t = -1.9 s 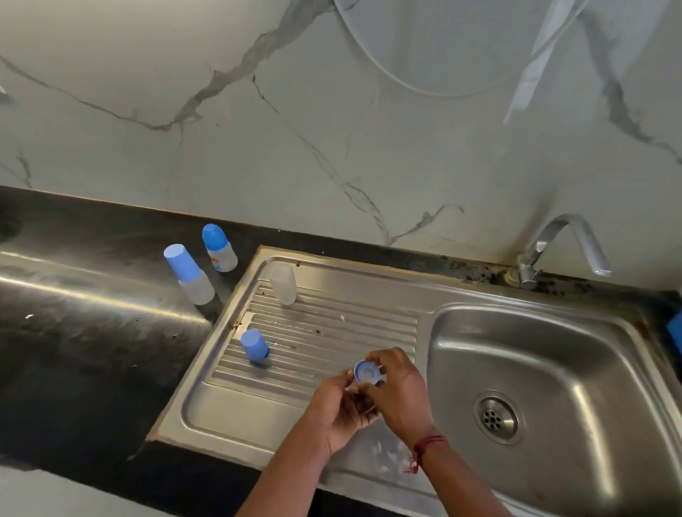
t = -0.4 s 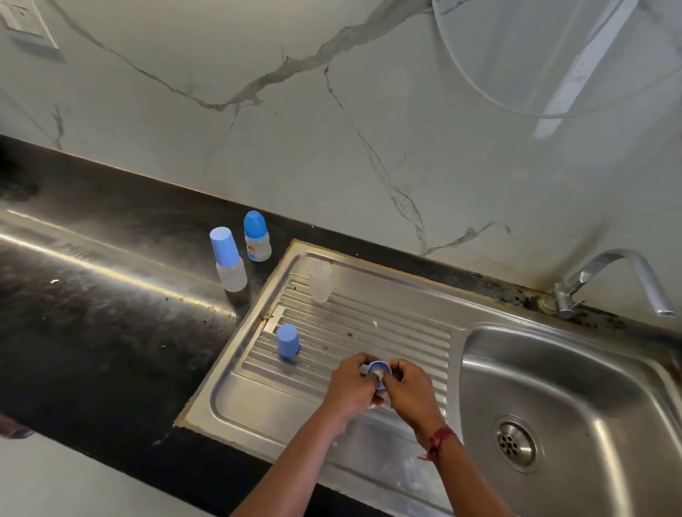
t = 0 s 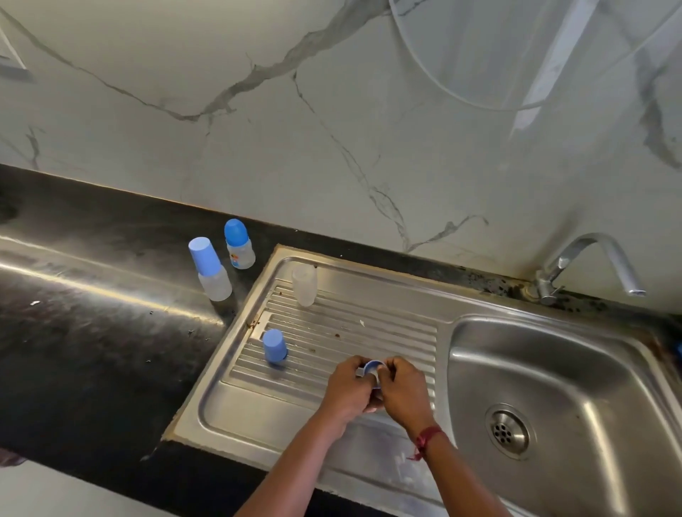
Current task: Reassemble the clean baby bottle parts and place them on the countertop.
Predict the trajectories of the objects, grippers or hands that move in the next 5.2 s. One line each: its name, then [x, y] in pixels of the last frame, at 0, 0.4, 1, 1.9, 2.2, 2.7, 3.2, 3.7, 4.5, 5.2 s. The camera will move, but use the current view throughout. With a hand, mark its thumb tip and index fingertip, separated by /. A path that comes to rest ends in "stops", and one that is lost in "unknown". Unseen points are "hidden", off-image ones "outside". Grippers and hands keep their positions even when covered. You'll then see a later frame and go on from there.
blue collar ring with clear nipple: [373, 373] [378, 369] [378, 377] [374, 362] [373, 363] [373, 366] [368, 370] [356, 372] [350, 377] [374, 395]
left hand: [371, 378]/[381, 366] [371, 361]/[385, 364] [379, 377]/[380, 370] [370, 367]/[377, 351] [372, 367]/[374, 362] [366, 374]/[370, 361] [363, 375]/[362, 370] [353, 380]/[346, 374] [348, 377]/[352, 359] [380, 393]/[374, 376]
right hand: [383, 366]/[377, 376] [389, 369]/[378, 370] [374, 384]/[378, 377] [383, 370]/[374, 358] [386, 373]/[378, 363] [377, 374]/[378, 365] [375, 377]/[374, 372] [366, 384]/[365, 373] [360, 381]/[353, 370] [384, 385]/[381, 385]

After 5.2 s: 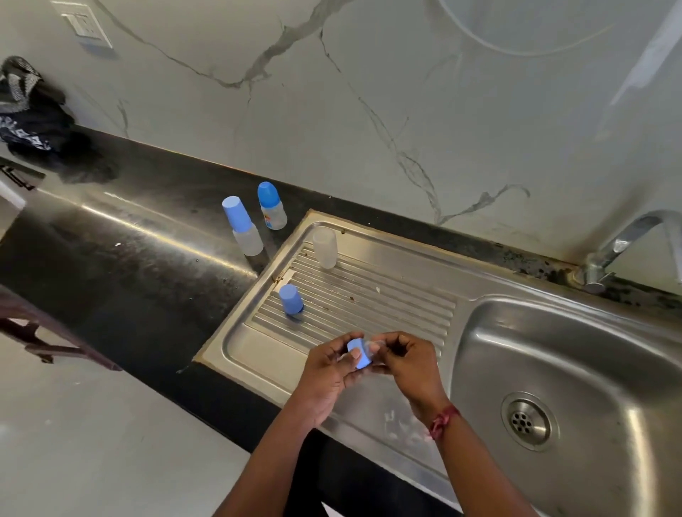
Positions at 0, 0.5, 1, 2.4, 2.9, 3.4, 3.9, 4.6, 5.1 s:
blue collar ring with clear nipple: [360, 352] [342, 336] [277, 267] [273, 263] [276, 252] [292, 259] [315, 279] [308, 291] [308, 273]
clear baby bottle body: [325, 247] [325, 247] [325, 247] [321, 247] [333, 245] [337, 278] [360, 300] [347, 309] [347, 289]
left hand: [364, 350]/[365, 336] [343, 337]/[350, 325] [268, 258]/[277, 259] [274, 267]/[270, 261] [275, 251]/[276, 248] [289, 252]/[295, 256] [314, 277]/[321, 276] [308, 298]/[314, 281] [312, 277]/[316, 265]
right hand: [372, 344]/[369, 344] [355, 337]/[352, 336] [307, 308]/[312, 299] [308, 252]/[318, 244] [319, 245]/[339, 228] [331, 294]/[345, 265] [360, 301]/[367, 294] [379, 287]/[344, 338] [343, 302]/[353, 277]

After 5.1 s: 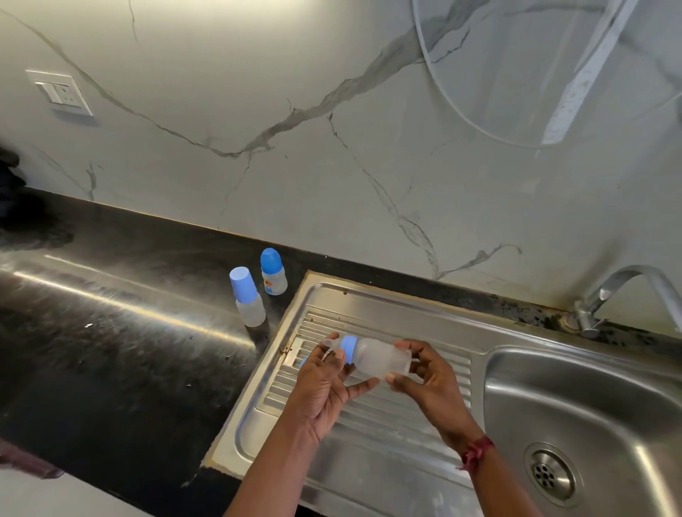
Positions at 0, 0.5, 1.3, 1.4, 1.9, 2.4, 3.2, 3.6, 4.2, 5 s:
blue collar ring with clear nipple: [346, 348] [348, 340] [339, 335] [337, 335] [335, 333] [294, 317] [289, 333] [325, 350] [350, 361] [354, 358]
clear baby bottle body: [382, 359] [382, 355] [370, 349] [368, 348] [362, 354] [291, 353] [271, 362] [297, 366] [320, 371] [326, 369]
light blue bottle cap: [307, 369] [307, 369] [307, 369] [307, 369] [307, 369] [307, 369] [312, 362] [367, 349] stops
left hand: [357, 354]/[348, 337] [353, 349]/[347, 327] [341, 340]/[333, 321] [339, 338]/[332, 323] [333, 334]/[326, 323] [294, 330]/[294, 326] [281, 353]/[272, 345] [308, 369]/[308, 351] [334, 368]/[332, 354] [339, 366]/[336, 354]
right hand: [387, 377]/[394, 348] [425, 335]/[398, 346] [401, 336]/[388, 340] [367, 366]/[384, 334] [373, 357]/[376, 351] [335, 376]/[338, 363] [316, 363]/[326, 348] [381, 346]/[377, 346] [377, 352]/[378, 344] [358, 356]/[380, 339]

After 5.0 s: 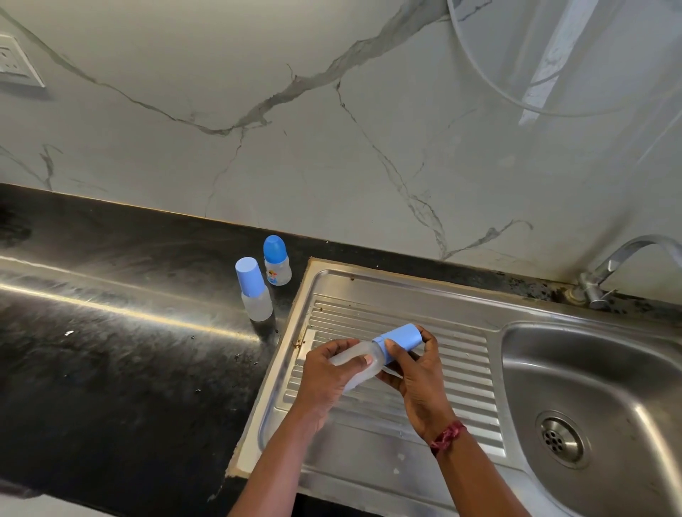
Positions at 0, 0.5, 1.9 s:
blue collar ring with clear nipple: [383, 349] [383, 345] [356, 355]
clear baby bottle body: [355, 364] [355, 363] [338, 377]
light blue bottle cap: [402, 340] [402, 335] [368, 337]
left hand: [369, 359]/[364, 346] [373, 355]/[366, 348] [359, 384]/[344, 353]
right hand: [387, 346]/[405, 326] [406, 336]/[404, 322] [344, 367]/[348, 353]

